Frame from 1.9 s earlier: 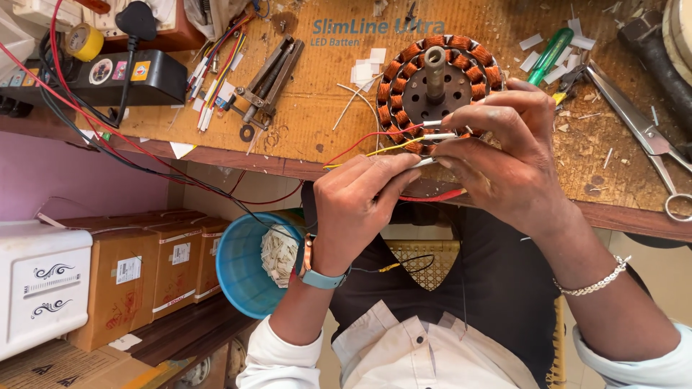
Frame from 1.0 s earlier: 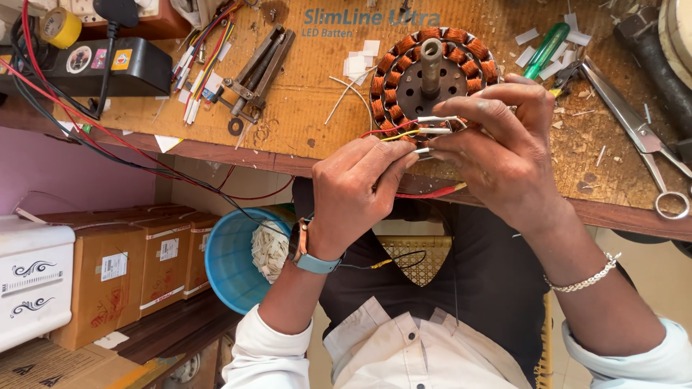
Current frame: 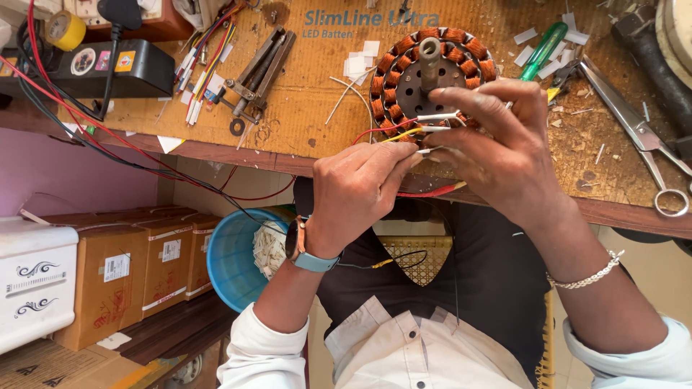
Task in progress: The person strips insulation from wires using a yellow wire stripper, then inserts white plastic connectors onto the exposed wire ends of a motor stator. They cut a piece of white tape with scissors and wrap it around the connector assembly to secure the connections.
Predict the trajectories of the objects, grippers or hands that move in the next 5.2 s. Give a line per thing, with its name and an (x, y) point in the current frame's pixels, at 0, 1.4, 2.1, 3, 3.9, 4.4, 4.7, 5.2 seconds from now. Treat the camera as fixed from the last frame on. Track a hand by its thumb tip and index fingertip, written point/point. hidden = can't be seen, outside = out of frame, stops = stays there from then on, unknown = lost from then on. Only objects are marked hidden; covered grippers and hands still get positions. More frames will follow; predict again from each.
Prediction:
red, yellow and blue wires with white sleeves: (417, 130) (421, 124) (432, 127) (428, 126) (432, 139) (417, 136) (408, 135) (423, 132)
left hand: (414, 157)/(408, 147) (430, 131)/(418, 114) (416, 136)/(426, 117) (417, 137)/(431, 118) (416, 134)/(417, 126) (412, 143)/(414, 132) (400, 144)/(389, 121) (401, 140)/(405, 122)
right hand: (430, 162)/(436, 140) (480, 124)/(479, 119) (460, 129)/(460, 120) (466, 122)/(453, 106) (468, 134)/(455, 107) (443, 140)/(441, 121) (443, 138)/(444, 118) (448, 138)/(455, 112)

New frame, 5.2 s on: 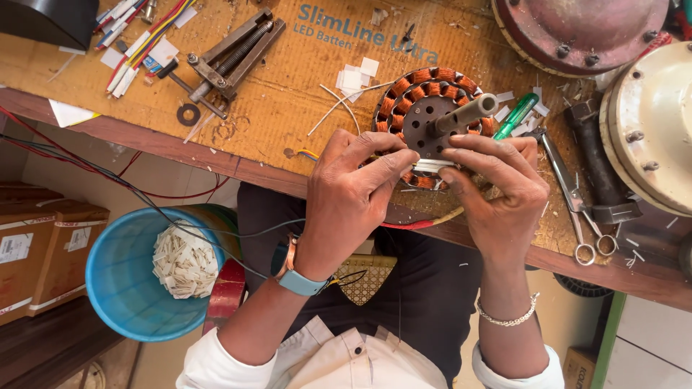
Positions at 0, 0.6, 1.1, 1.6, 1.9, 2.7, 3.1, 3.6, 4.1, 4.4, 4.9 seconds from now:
steel scissors: (573, 200) (573, 200) (573, 200) (573, 200) (579, 225) hidden hidden hidden hidden (533, 270) (548, 266)
red, yellow and blue wires with white sleeves: (422, 165) (430, 168) (454, 168) (431, 178) (434, 177) (405, 196) (401, 198) (395, 233) stops
left hand: (402, 170)/(413, 154) (428, 175)/(428, 158) (424, 173)/(427, 162) (417, 174)/(422, 164) (430, 173)/(428, 166) (404, 188)/(405, 176) (390, 183)/(393, 173) (288, 215)/(281, 207) (403, 345)/(403, 335) (395, 360)/(394, 353) (377, 359)/(376, 351)
right hand: (437, 173)/(451, 151) (440, 174)/(444, 158) (471, 197)/(478, 184) (591, 263)/(617, 253) (570, 284)/(604, 262) (499, 260)/(520, 247) (499, 258)/(516, 248) (492, 249)/(502, 241) (485, 255)/(491, 248) (504, 275)/(508, 270) (502, 271)/(508, 266)

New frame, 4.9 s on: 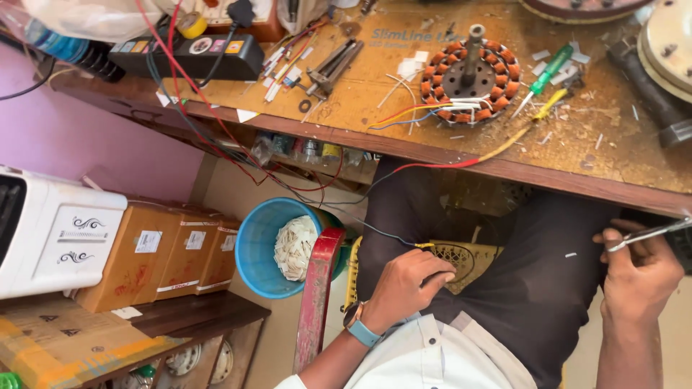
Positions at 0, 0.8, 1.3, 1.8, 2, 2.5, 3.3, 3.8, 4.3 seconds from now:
steel scissors: (668, 228) (640, 257) (661, 267) outside outside (667, 173) (643, 183) stops
white insulating paper piece: hidden hidden outside (547, 160) (480, 215) (470, 252) (481, 234) (471, 222) (471, 226)
left hand: (447, 275)/(447, 269) (357, 8)/outside outside (510, 143)/(513, 132) (471, 192)/(469, 190) (466, 243)/(471, 227) (470, 223)/(473, 216) (459, 212)/(465, 212) (464, 219)/(467, 218)
right hand: (604, 234)/(612, 230) (589, 247)/(597, 246) (603, 251)/(615, 252) (602, 262)/(638, 228) (645, 214)/outside (667, 218)/outside (494, 231)/(492, 220) (485, 215)/(478, 208) (485, 216)/(478, 209)

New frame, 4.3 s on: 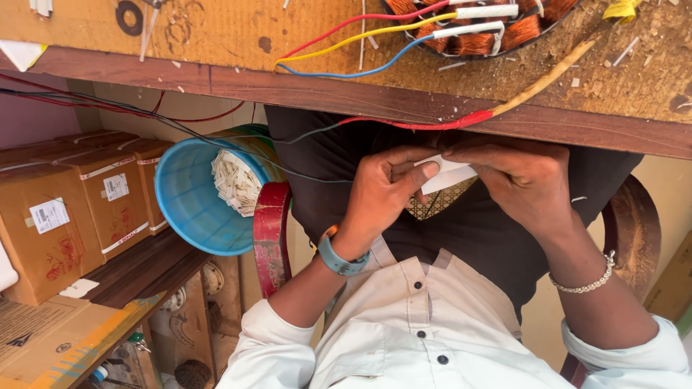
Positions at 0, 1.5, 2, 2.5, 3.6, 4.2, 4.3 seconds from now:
white insulating paper piece: (447, 173) (447, 171) (442, 175) (435, 169) (436, 165) stops
left hand: (436, 167)/(439, 152) (445, 183)/(434, 150) (434, 176)/(431, 161) (425, 165)/(427, 159) (430, 173)/(426, 126) (427, 167)/(427, 154) (426, 167)/(425, 156)
right hand: (464, 154)/(455, 149) (459, 165)/(460, 149) (454, 168)/(452, 155) (447, 165)/(443, 153) (451, 173)/(447, 145) (447, 167)/(444, 154) (447, 168)/(444, 151)

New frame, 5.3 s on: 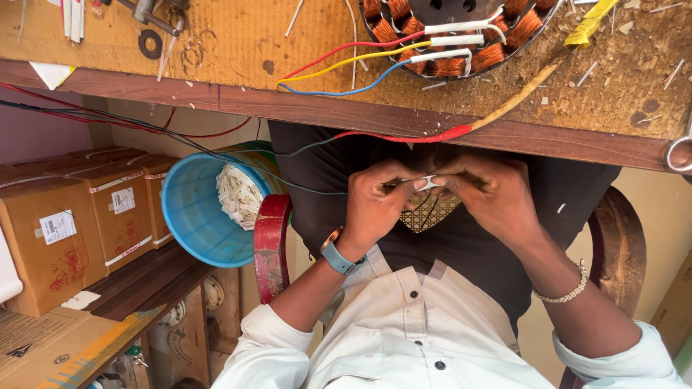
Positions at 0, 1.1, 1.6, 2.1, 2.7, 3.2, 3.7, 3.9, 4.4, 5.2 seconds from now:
steel scissors: (684, 146) (684, 146) (684, 146) (684, 146) (684, 146) (652, 163) (440, 253) (446, 247) (436, 241) (393, 204)
white insulating paper piece: (428, 183) (434, 195) (431, 193) (434, 211) (429, 178) (427, 184) (429, 191) (432, 192) (415, 190) (350, 148)
left hand: (422, 181)/(423, 177) (433, 196)/(430, 198) (435, 198)/(434, 187) (429, 207)/(423, 202) (423, 181)/(421, 191) (416, 190)/(422, 203) (424, 198)/(422, 209) (426, 198)/(424, 210) (406, 198)/(403, 208) (344, 158)/(345, 184)
right hand: (442, 178)/(439, 173) (449, 189)/(443, 192) (442, 187)/(440, 187) (471, 196)/(471, 188) (688, 162)/(685, 160) (616, 247)/(614, 236) (441, 329)/(426, 275) (444, 318)/(432, 275) (436, 326)/(427, 274) (403, 295)/(394, 240)

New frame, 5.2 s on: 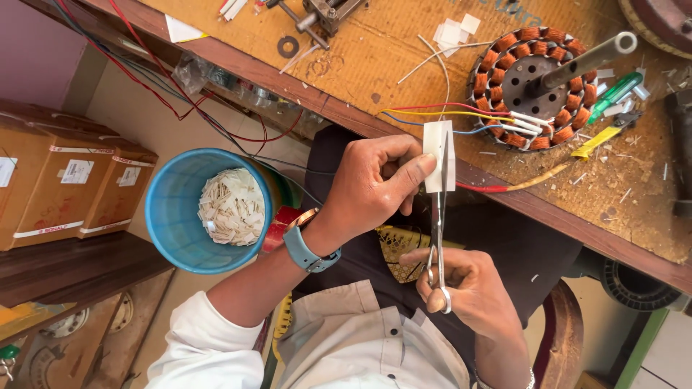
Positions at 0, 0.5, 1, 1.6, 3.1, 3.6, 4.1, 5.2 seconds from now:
steel scissors: (438, 216) (457, 215) (515, 213) (589, 213) (671, 213) outside stops
white insulating paper piece: (437, 157) (460, 168) (536, 190) (680, 207) (497, 295) (467, 285) (456, 254) (551, 361)
dark metal pipe tool: (683, 151) (683, 151) (683, 151) (683, 151) (683, 151) (683, 151) outside outside
left hand: (431, 161)/(418, 184) (453, 174)/(440, 193) (531, 194)/(510, 210) (680, 215)/(629, 235) (485, 285)/(494, 284) (459, 282)/(464, 280) (447, 257)/(446, 258) (537, 346)/(534, 341)
right hand: (420, 299)/(408, 261) (433, 303)/(418, 256) (469, 299)/(452, 241) (521, 299)/(513, 247) (641, 264)/(658, 257) outside outside outside

